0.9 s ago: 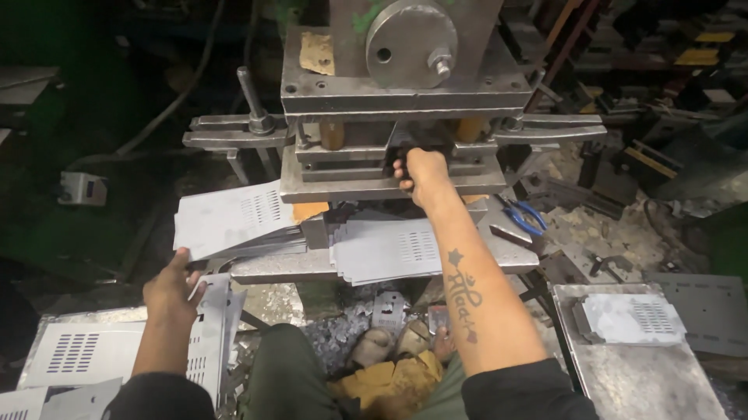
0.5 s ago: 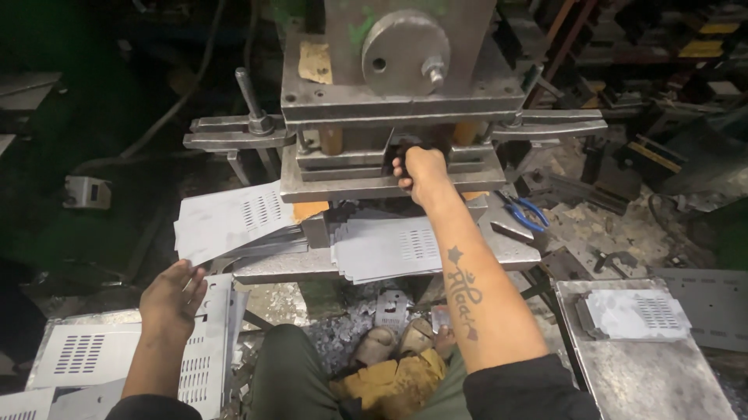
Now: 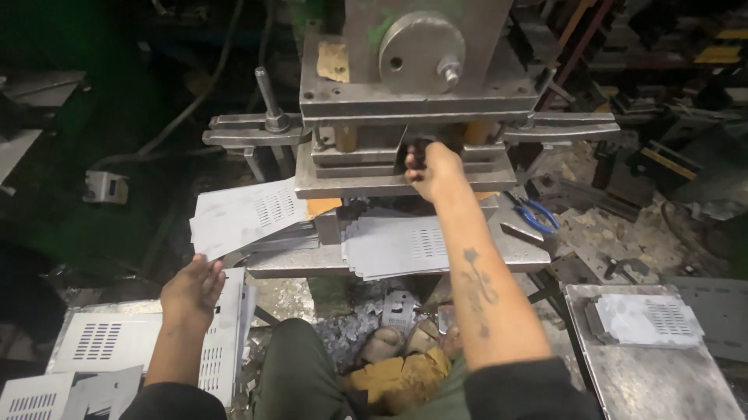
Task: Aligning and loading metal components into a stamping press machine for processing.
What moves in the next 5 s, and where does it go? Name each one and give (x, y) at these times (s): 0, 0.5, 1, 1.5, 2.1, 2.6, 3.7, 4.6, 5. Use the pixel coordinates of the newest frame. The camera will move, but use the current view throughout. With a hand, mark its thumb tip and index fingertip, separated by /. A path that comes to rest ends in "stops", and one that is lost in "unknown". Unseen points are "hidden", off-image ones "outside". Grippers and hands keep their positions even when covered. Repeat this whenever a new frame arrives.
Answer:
slotted grey metal plate: (432, 138) (409, 245) (400, 245) (400, 245) (400, 245) (400, 245) hidden hidden hidden
slotted grey metal plate: (249, 217) (267, 229) (411, 161) (429, 145) (434, 136) (430, 147) (394, 242) stops
slotted grey metal plate: hidden (256, 209) (256, 209) (256, 209) (256, 209) (246, 220) (414, 178) (434, 135) (432, 134)
left hand: (200, 262)/(199, 259) (200, 275)/(202, 272) (346, 184)/(351, 183) (294, 264)/(307, 259) (177, 231)/(184, 249) (193, 268)/(198, 268) (348, 189)/(355, 194) (170, 259)/(182, 262) (197, 228)/(202, 247)
right hand: (426, 153)/(416, 148) (429, 263)/(423, 264) (413, 174)/(404, 174) (427, 161)/(412, 155) (427, 160)/(414, 156) (423, 154)/(411, 149) (425, 198)/(415, 199) (427, 157)/(416, 152) (426, 153)/(416, 150)

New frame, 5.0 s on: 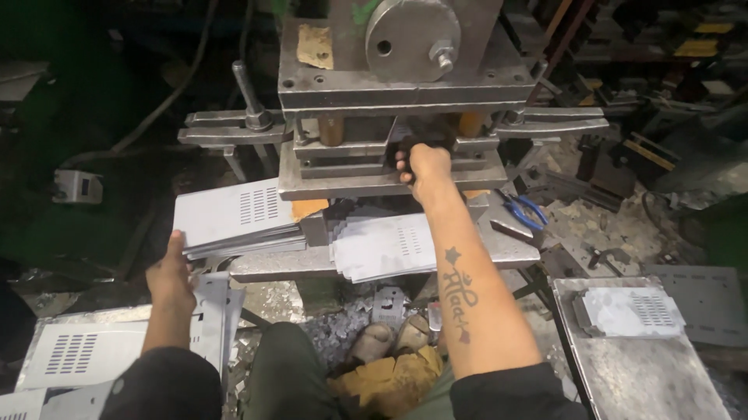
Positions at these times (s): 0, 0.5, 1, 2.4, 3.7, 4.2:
slotted grey metal plate: (421, 133) (418, 141) (410, 227) (385, 247) (385, 247) hidden
slotted grey metal plate: (233, 211) (216, 234) (140, 271) (419, 135) (399, 163) (405, 244)
slotted grey metal plate: hidden (215, 225) (215, 225) (215, 225) (204, 255) (316, 228)
left hand: (175, 234)/(181, 253) (170, 283)/(182, 280) (82, 338)/(96, 333) (246, 295)/(252, 291) (152, 305)/(158, 305) (239, 266)/(249, 261)
right hand: (414, 151)/(404, 149) (421, 154)/(410, 145) (433, 253)/(430, 254) (417, 155)/(407, 148) (419, 174)/(414, 174) (409, 278)/(403, 286)

